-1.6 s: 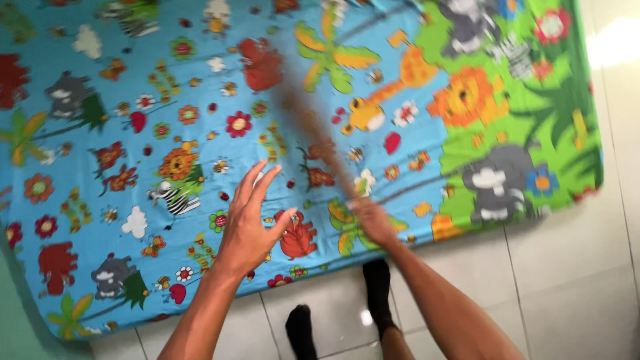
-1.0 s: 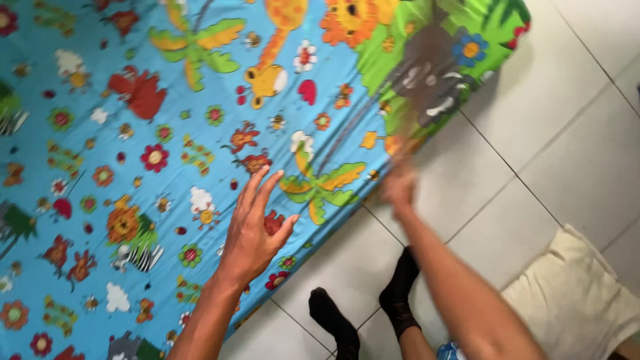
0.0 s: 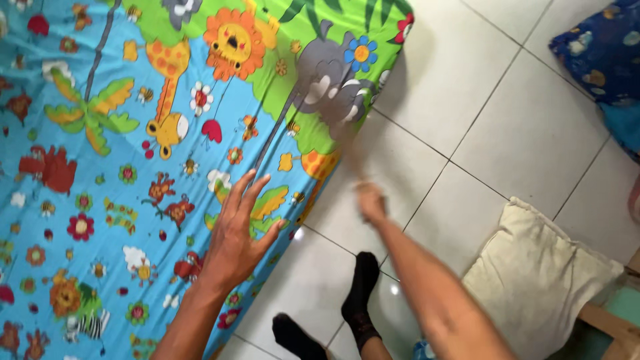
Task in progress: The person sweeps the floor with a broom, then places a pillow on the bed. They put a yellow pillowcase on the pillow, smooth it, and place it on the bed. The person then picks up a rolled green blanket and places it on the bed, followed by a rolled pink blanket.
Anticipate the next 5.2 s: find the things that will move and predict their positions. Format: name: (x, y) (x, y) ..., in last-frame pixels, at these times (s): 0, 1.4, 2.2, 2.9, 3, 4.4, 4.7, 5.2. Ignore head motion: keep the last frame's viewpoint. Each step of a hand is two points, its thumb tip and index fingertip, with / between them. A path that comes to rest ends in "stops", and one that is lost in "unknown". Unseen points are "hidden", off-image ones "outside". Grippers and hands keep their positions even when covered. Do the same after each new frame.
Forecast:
brown stick broom: (345, 135) (156, 291) outside outside outside hidden hidden hidden
left hand: (281, 225)/(266, 176) outside outside outside outside unknown
right hand: (334, 193)/(345, 193) (261, 242)/(249, 236) (201, 350)/(193, 345) (163, 283)/(192, 272) (159, 277)/(189, 265) unknown

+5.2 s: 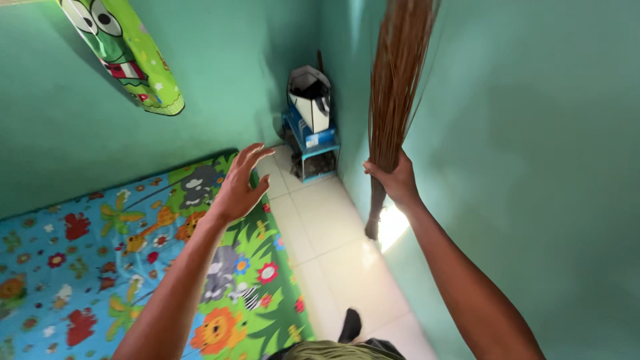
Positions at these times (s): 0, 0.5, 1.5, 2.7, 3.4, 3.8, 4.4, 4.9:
brown stick broom: (393, 95) outside outside outside hidden hidden hidden hidden
left hand: (268, 178)/(271, 149) (282, 109)/(284, 85) (258, 27)/(256, 14) (179, 73)/(160, 61) (295, 305)/(273, 329) outside outside outside
right hand: (366, 164)/(374, 154) (362, 74)/(368, 65) (305, 38)/(309, 40) (204, 36)/(186, 22) (212, 234)/(164, 263) outside outside outside

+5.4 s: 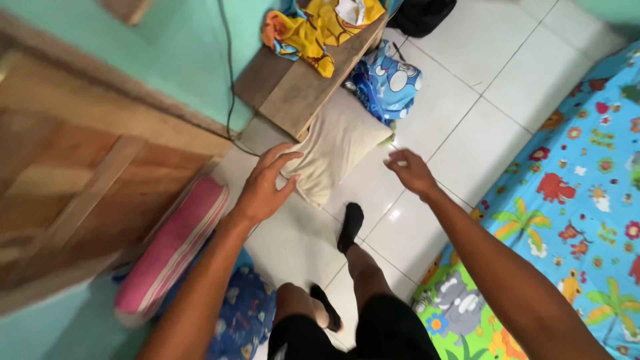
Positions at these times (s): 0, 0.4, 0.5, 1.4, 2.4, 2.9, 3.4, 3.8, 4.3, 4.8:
cream pillow: (335, 145) (335, 145) (335, 145) (376, 196) (543, 279) (527, 278) stops
yellow duck pillowcase: (350, 14) (350, 14) (350, 14) (350, 14) (350, 14) (350, 14) (350, 14) (350, 14) outside outside
left hand: (297, 178)/(299, 156) (318, 131)/(322, 118) (321, 136)/(324, 125) (375, 132)/(384, 126) (564, 238)/(576, 238) (516, 174)/(529, 169) (373, 71)/(380, 59) (310, 56)/(313, 48) (305, 53)/(307, 43) outside
right hand: (388, 164)/(392, 159) (357, 164)/(361, 174) (345, 159)/(359, 168) (399, 175)/(391, 184) (575, 297)/(565, 286) (517, 193)/(531, 184) (414, 72)/(417, 68) (325, 60)/(339, 59) (352, 38)/(356, 43) outside

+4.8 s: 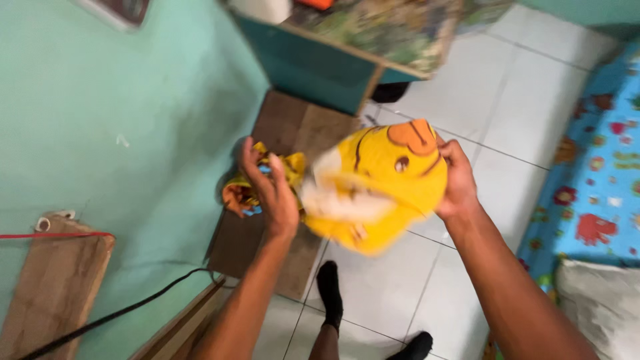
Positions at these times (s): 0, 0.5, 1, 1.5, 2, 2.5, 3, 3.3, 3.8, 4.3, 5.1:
yellow duck pillowcase: (378, 188) outside hidden hidden hidden hidden hidden outside outside outside outside
left hand: (277, 159)/(249, 141) (600, 317)/outside unknown
right hand: (438, 151)/(414, 132) outside outside unknown

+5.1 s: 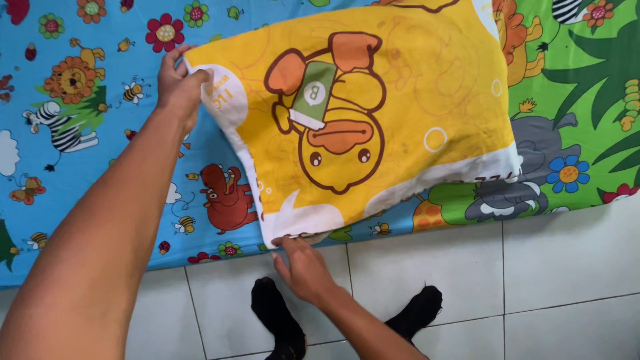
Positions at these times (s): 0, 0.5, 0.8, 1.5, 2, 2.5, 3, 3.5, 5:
yellow duck pillowcase: (355, 120) (377, 111) (378, 117) (396, 90) (421, 92) (354, 17) outside outside (152, 177)
left hand: (210, 76)/(188, 47) (268, 166)/(247, 153) (257, 165)/(254, 164) (319, 167)/(295, 160) (295, 120)/(292, 108) outside outside outside (265, 209)/(224, 206)
right hand: (274, 258)/(273, 242) (405, 208)/(399, 208) (381, 216)/(376, 213) (361, 127)/(341, 128) (427, 192)/(436, 156) outside outside outside (236, 84)/(233, 64)

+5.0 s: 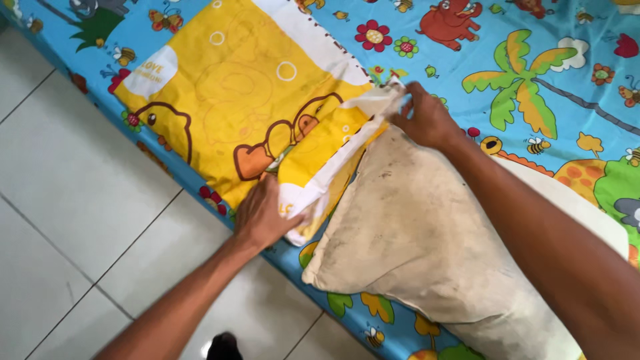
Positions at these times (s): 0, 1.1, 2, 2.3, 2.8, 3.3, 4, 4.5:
cream pillow: (450, 245) (471, 279) (451, 256) (458, 270) (459, 277) (444, 255) (456, 269) (444, 255)
yellow duck pillowcase: (260, 105) (253, 113) (288, 101) (290, 95) (278, 112) (268, 115) (270, 154) (270, 105)
left hand: (303, 217)/(278, 181) (339, 129)/(337, 127) (292, 185)/(287, 184) (286, 167)/(277, 163) (301, 188)/(300, 180) (293, 203)/(295, 188) (336, 203)/(322, 187) (403, 119)/(396, 115)
right hand: (390, 112)/(401, 99) (458, 177)/(446, 166) (397, 124)/(404, 115) (336, 272)/(331, 212) (357, 209)/(351, 192) (318, 217)/(314, 200) (354, 226)/(348, 213) (428, 191)/(454, 157)

